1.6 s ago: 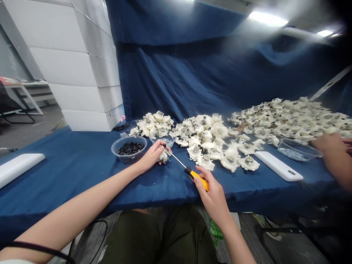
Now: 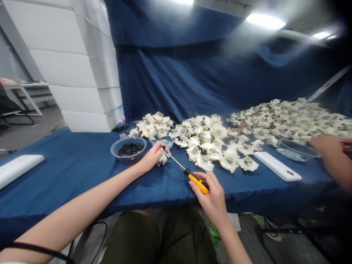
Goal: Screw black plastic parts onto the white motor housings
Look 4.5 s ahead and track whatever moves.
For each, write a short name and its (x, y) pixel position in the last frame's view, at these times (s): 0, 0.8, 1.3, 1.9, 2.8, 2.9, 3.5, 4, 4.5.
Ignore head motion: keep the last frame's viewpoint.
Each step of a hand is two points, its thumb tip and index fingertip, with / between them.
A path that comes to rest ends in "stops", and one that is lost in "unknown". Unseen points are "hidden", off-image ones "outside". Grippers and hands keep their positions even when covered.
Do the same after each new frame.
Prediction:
orange and black screwdriver: (188, 172) (188, 173) (189, 174) (192, 175) (170, 134) (171, 138) (172, 141) (171, 142) (173, 139)
white motor housing: (164, 158) (164, 158) (164, 159) (166, 160) (139, 132) (140, 134) stops
left hand: (166, 147)/(166, 150) (166, 148)/(166, 150) (166, 148)/(167, 150) (167, 150)/(170, 152) (145, 130)/(147, 128) (146, 131)/(148, 129) (147, 131)/(149, 132) (146, 130)/(147, 128) (148, 133)/(149, 130)
right hand: (193, 182)/(194, 176) (195, 181)/(193, 174) (194, 182)/(193, 175) (198, 176)/(194, 174) (171, 138)/(170, 135) (172, 141)/(172, 139) (171, 143)/(173, 139) (171, 146)/(172, 142) (175, 140)/(173, 140)

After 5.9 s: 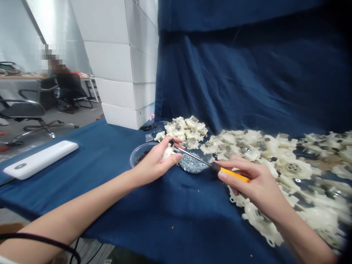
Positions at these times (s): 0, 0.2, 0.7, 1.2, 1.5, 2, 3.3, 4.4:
orange and black screwdriver: (216, 168) (216, 171) (213, 166) (211, 166) (207, 167) (208, 168) (212, 166) (215, 170)
white motor housing: (169, 152) (169, 153) (168, 156) (167, 154) (164, 155) (163, 157) (167, 153) (169, 158)
left hand: (182, 156)/(183, 143) (183, 157)/(183, 143) (171, 138)/(172, 142) (172, 136)/(169, 139) (169, 135)/(168, 140) (168, 140)/(169, 143) (184, 159)/(180, 149) (183, 166)/(179, 156)
right hand: (219, 172)/(215, 165) (220, 172)/(211, 169) (217, 174)/(214, 161) (215, 173)/(211, 157) (214, 175)/(208, 160) (219, 177)/(210, 167) (214, 176)/(211, 164) (221, 176)/(216, 166)

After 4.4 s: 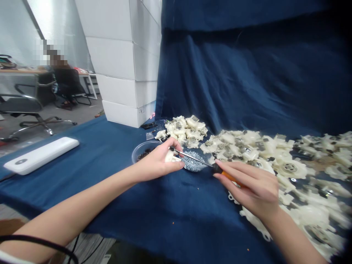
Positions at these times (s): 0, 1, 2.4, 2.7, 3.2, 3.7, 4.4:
orange and black screwdriver: (216, 168) (215, 168) (216, 167) (214, 170) (224, 158) (224, 171) (224, 172)
white motor housing: (172, 156) (170, 154) (169, 154) (169, 155) (178, 159) (182, 179) (181, 179)
left hand: (185, 164)/(181, 154) (187, 163)/(180, 154) (186, 164)/(182, 154) (186, 163)/(183, 153) (184, 146)/(189, 155) (191, 168)/(198, 185) (192, 171)/(193, 188)
right hand: (221, 174)/(217, 164) (218, 173)/(216, 168) (221, 172)/(217, 166) (216, 167)/(213, 171) (220, 164)/(214, 166) (201, 179)/(201, 178) (201, 184)/(202, 183)

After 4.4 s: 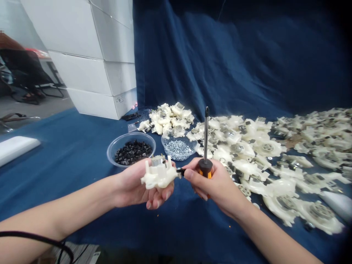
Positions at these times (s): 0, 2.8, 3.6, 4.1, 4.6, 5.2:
orange and black screwdriver: (205, 161) (308, 114) (197, 147) (175, 135) (175, 144) (182, 135)
small black plastic part: hidden hidden hidden (142, 131) (139, 121) (150, 125)
right hand: (181, 177)/(183, 175) (291, 112)/(277, 114) (192, 151)/(190, 154) (176, 149)/(176, 148) (179, 154)/(179, 154) (175, 142)/(175, 142)

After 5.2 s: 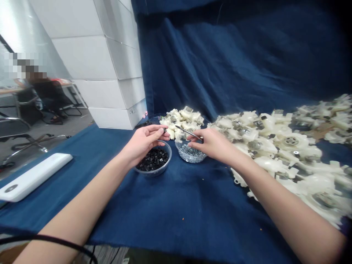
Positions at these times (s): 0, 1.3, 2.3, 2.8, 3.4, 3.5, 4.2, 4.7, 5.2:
orange and black screwdriver: (196, 137) (203, 144) (202, 146) (202, 145) (196, 146) (195, 148) (205, 148) (200, 145) (189, 153)
small black plastic part: (165, 131) (177, 146) (179, 148) (178, 147) (179, 149) (179, 149) (178, 146) (177, 143) (164, 132)
left hand: (166, 130)/(168, 128) (181, 151)/(177, 143) (181, 153)/(178, 146) (181, 154)/(179, 145) (183, 156)/(179, 150) (183, 156)/(179, 149) (181, 151)/(177, 144) (179, 147)/(176, 140) (165, 130)/(166, 127)
right hand: (190, 145)/(190, 145) (184, 148)/(181, 144) (182, 150)/(182, 148) (180, 147)/(181, 148) (182, 144)/(182, 154) (183, 143)/(183, 156) (183, 145)/(182, 144) (182, 145)/(185, 147) (189, 156)/(181, 148)

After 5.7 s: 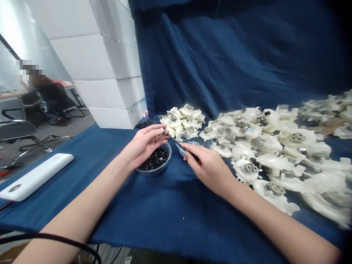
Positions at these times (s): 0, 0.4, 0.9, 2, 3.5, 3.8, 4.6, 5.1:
orange and black screwdriver: (190, 152) (190, 155) (190, 154) (190, 149) (192, 146) (192, 147) (192, 154) (207, 146)
small black plastic part: (164, 132) (165, 129) (163, 127) (161, 126) (162, 126) (161, 126) (155, 122) (182, 145)
left hand: (166, 129)/(167, 126) (166, 128)/(166, 124) (164, 126)/(165, 122) (163, 125)/(163, 121) (162, 125)/(163, 121) (162, 125)/(163, 121) (159, 122)/(157, 113) (183, 150)/(181, 142)
right hand: (188, 154)/(179, 144) (187, 160)/(183, 149) (185, 157)/(183, 148) (188, 155)/(187, 147) (193, 148)/(189, 145) (191, 150)/(194, 147) (190, 145)/(186, 157) (188, 149)/(186, 144)

